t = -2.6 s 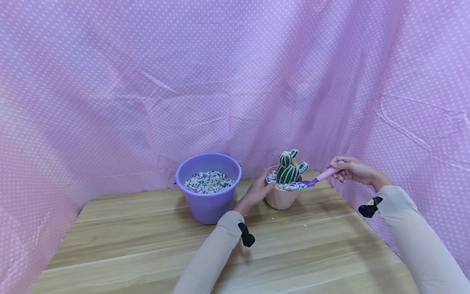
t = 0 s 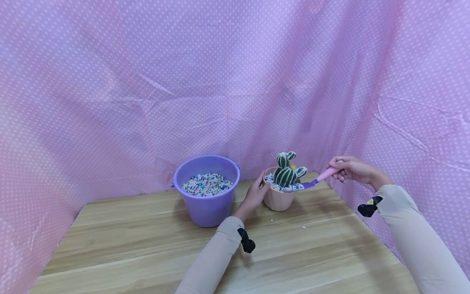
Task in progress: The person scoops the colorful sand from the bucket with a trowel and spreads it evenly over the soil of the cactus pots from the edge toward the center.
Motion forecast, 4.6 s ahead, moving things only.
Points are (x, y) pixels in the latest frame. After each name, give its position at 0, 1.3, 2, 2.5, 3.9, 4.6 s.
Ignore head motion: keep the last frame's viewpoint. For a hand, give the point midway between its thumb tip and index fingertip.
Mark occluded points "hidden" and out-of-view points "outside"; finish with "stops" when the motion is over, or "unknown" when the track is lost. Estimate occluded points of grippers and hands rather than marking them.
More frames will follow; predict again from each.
purple trowel with pink handle: (314, 182) (312, 182) (311, 180) (314, 179) (307, 169) (251, 160)
left hand: (265, 176) (264, 176) (266, 176) (266, 176) (264, 169) (190, 160)
right hand: (331, 168) (329, 169) (326, 166) (330, 164) (330, 155) (270, 145)

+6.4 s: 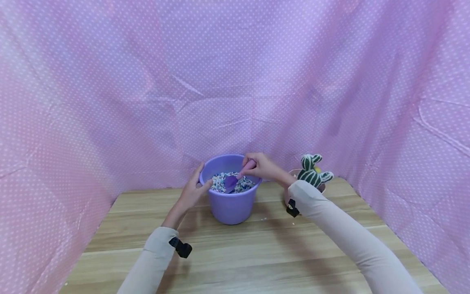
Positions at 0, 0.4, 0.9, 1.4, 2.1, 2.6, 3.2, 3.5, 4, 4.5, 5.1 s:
purple trowel with pink handle: (238, 177) (239, 177) (239, 179) (236, 180) (236, 178) (236, 177) (237, 176) (237, 175) (241, 171) (243, 172) (250, 169)
right hand: (241, 172) (243, 172) (243, 175) (240, 179) (242, 172) (243, 170) (245, 168) (245, 167) (250, 164) (254, 166) (263, 163)

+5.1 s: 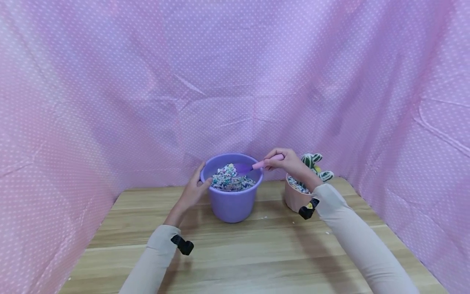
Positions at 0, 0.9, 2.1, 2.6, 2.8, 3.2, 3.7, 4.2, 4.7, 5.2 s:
purple trowel with pink handle: (251, 167) (288, 163) (335, 183) (339, 187) stops
left hand: (205, 170) (210, 164) (288, 176) (290, 177) (291, 177) (294, 177) (291, 176) stops
right hand: (263, 162) (306, 158) (357, 179) (361, 183) stops

